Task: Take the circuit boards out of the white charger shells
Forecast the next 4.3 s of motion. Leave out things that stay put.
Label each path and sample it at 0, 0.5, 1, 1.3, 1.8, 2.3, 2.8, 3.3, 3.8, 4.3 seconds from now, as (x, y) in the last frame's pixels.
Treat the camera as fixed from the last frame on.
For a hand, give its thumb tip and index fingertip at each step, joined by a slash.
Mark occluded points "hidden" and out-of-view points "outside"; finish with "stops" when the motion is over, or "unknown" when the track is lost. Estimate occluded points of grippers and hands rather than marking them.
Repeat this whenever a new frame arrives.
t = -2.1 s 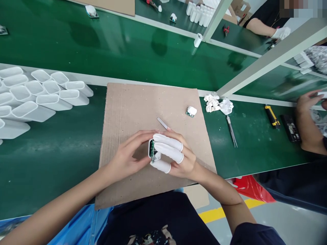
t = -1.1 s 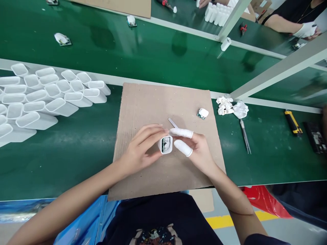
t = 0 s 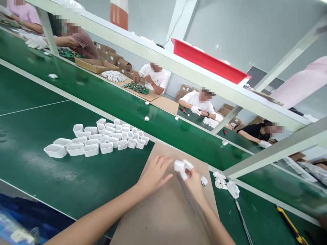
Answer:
white charger shell: (179, 166) (198, 152) (209, 156) (209, 156) (209, 156) (209, 156) (209, 156) (209, 156) hidden hidden
white charger shell: (141, 144) (151, 163) (164, 184) (163, 183) (168, 181) (170, 185) (176, 197) (175, 201) (175, 199) (176, 198)
green circuit board: (147, 118) (147, 118) (157, 122) (165, 127) (189, 173) (196, 181) (193, 190) (186, 194) (186, 191) (182, 192)
left hand: (168, 169)/(172, 161) (139, 144)/(143, 146) (164, 187)/(168, 177) (163, 192)/(167, 182) (175, 188)/(175, 174) (173, 192)/(177, 176) (179, 203)/(186, 185) (179, 206)/(185, 189) (180, 204)/(185, 187) (179, 203)/(184, 187)
right hand: (180, 168)/(182, 162) (190, 141)/(192, 138) (153, 122)/(154, 121) (162, 127)/(162, 126) (190, 180)/(185, 170) (191, 190)/(187, 179) (188, 205)/(194, 189) (184, 206)/(188, 191) (181, 203)/(187, 187) (175, 210)/(179, 191)

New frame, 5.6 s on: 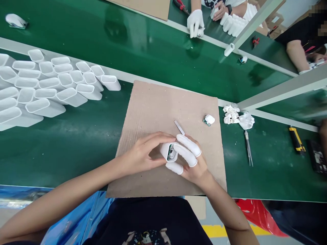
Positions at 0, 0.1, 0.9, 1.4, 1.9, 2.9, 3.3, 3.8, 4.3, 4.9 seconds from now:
white charger shell: (168, 152) (168, 151) (168, 147) (173, 152) (171, 150) (169, 147) (163, 150) (149, 158) (106, 147) (166, 71)
green circuit board: (171, 152) (171, 152) (171, 147) (172, 149) (174, 150) (172, 148) (170, 145) (168, 136) hidden hidden
white charger shell: (110, 82) (110, 82) (110, 82) (110, 82) (110, 82) (110, 82) (110, 82) (110, 82) (110, 82) (116, 85)
left hand: (171, 157)/(177, 142) (170, 155)/(177, 141) (170, 151)/(175, 137) (172, 156)/(178, 145) (171, 154)/(179, 141) (173, 155)/(177, 139) (170, 153)/(167, 131) (166, 144)/(162, 124) (156, 128)/(154, 107) (103, 97)/(108, 84)
right hand: (167, 164)/(174, 146) (167, 163)/(173, 147) (181, 149)/(179, 145) (179, 149)/(175, 148) (182, 149)/(179, 151) (168, 165)/(168, 150) (166, 158)/(171, 137) (180, 157)/(177, 159) (155, 121)/(155, 112) (173, 68)/(177, 63)

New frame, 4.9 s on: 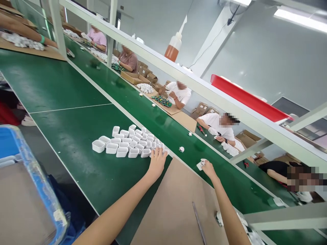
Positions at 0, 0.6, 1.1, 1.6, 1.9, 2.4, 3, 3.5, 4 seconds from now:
white charger shell: (201, 165) (213, 175) stops
white charger shell: (167, 155) (171, 159) (183, 198) (187, 206) (192, 217) (191, 225) (194, 229) stops
green circuit board: (181, 149) (191, 160) (196, 223) (208, 214) (222, 210) (218, 213) (209, 226) (206, 226) (206, 222)
left hand: (159, 159)/(166, 154) (169, 162)/(169, 162) (184, 205)/(187, 193) (185, 212)/(191, 206) (193, 221)/(199, 211) (196, 234)/(201, 217) (195, 235)/(203, 219) (195, 235)/(204, 219) (193, 232)/(202, 218)
right hand: (198, 160)/(200, 158) (186, 161)/(187, 158) (189, 240)/(186, 215) (197, 230)/(197, 214) (209, 237)/(213, 218) (213, 238)/(214, 219) (202, 244)/(211, 220) (201, 240)/(209, 218) (198, 235)/(208, 214)

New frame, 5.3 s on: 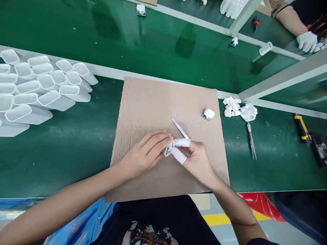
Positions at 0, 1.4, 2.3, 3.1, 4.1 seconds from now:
white charger shell: (169, 148) hidden (189, 64) (259, 108) (259, 108)
white charger shell: (73, 93) (73, 93) hidden (161, 143) (166, 147)
green circuit board: (208, 114) (208, 114) (208, 114) (199, 116) (195, 143)
left hand: (164, 148)/(172, 140) (168, 152)/(176, 142) (66, 94)/(66, 90) (165, 149)/(162, 144) (169, 161)/(170, 145)
right hand: (172, 149)/(166, 144) (181, 147)/(174, 148) (189, 69)/(194, 64) (191, 122)/(192, 113) (200, 144)/(191, 126)

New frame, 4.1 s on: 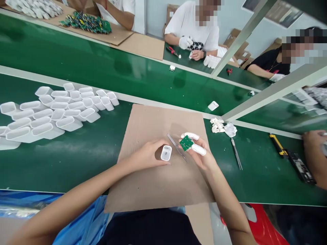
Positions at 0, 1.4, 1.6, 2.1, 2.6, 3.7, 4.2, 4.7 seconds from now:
white charger shell: (166, 153) (171, 153) (172, 151) (171, 149) (172, 150) (169, 151) (168, 148) (170, 150)
green circuit board: (186, 143) (173, 152) (170, 153) (169, 154) (172, 151) (171, 154) (170, 151) (171, 153)
left hand: (168, 163)/(169, 151) (170, 161)/(176, 150) (171, 159)/(174, 149) (165, 152)/(173, 145) (166, 154)/(172, 146) stops
right hand: (190, 146)/(185, 136) (169, 166)/(173, 150) (165, 172)/(172, 145) (167, 163)/(169, 144) (166, 160)/(168, 144) (175, 153)/(170, 154) (173, 157)/(168, 151) (174, 155)/(170, 154)

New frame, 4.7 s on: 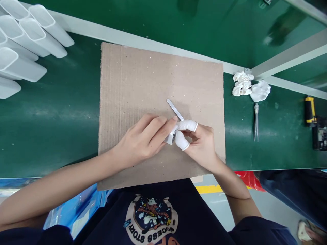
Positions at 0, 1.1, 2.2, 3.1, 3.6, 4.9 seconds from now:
white charger shell: (172, 135) (169, 132) (171, 134) (165, 143) (162, 155) (164, 152)
green circuit board: (174, 135) (172, 132) (174, 135) (171, 143) (173, 154) (172, 152)
left hand: (168, 132)/(178, 120) (166, 130)/(177, 117) (168, 131)/(179, 119) (174, 156)/(189, 118) (167, 170)/(191, 134) (168, 166)/(189, 128)
right hand: (177, 132)/(171, 132) (176, 133)/(169, 128) (178, 132)/(172, 134) (183, 144)/(185, 137) (177, 157)/(173, 155) (179, 153)/(179, 150)

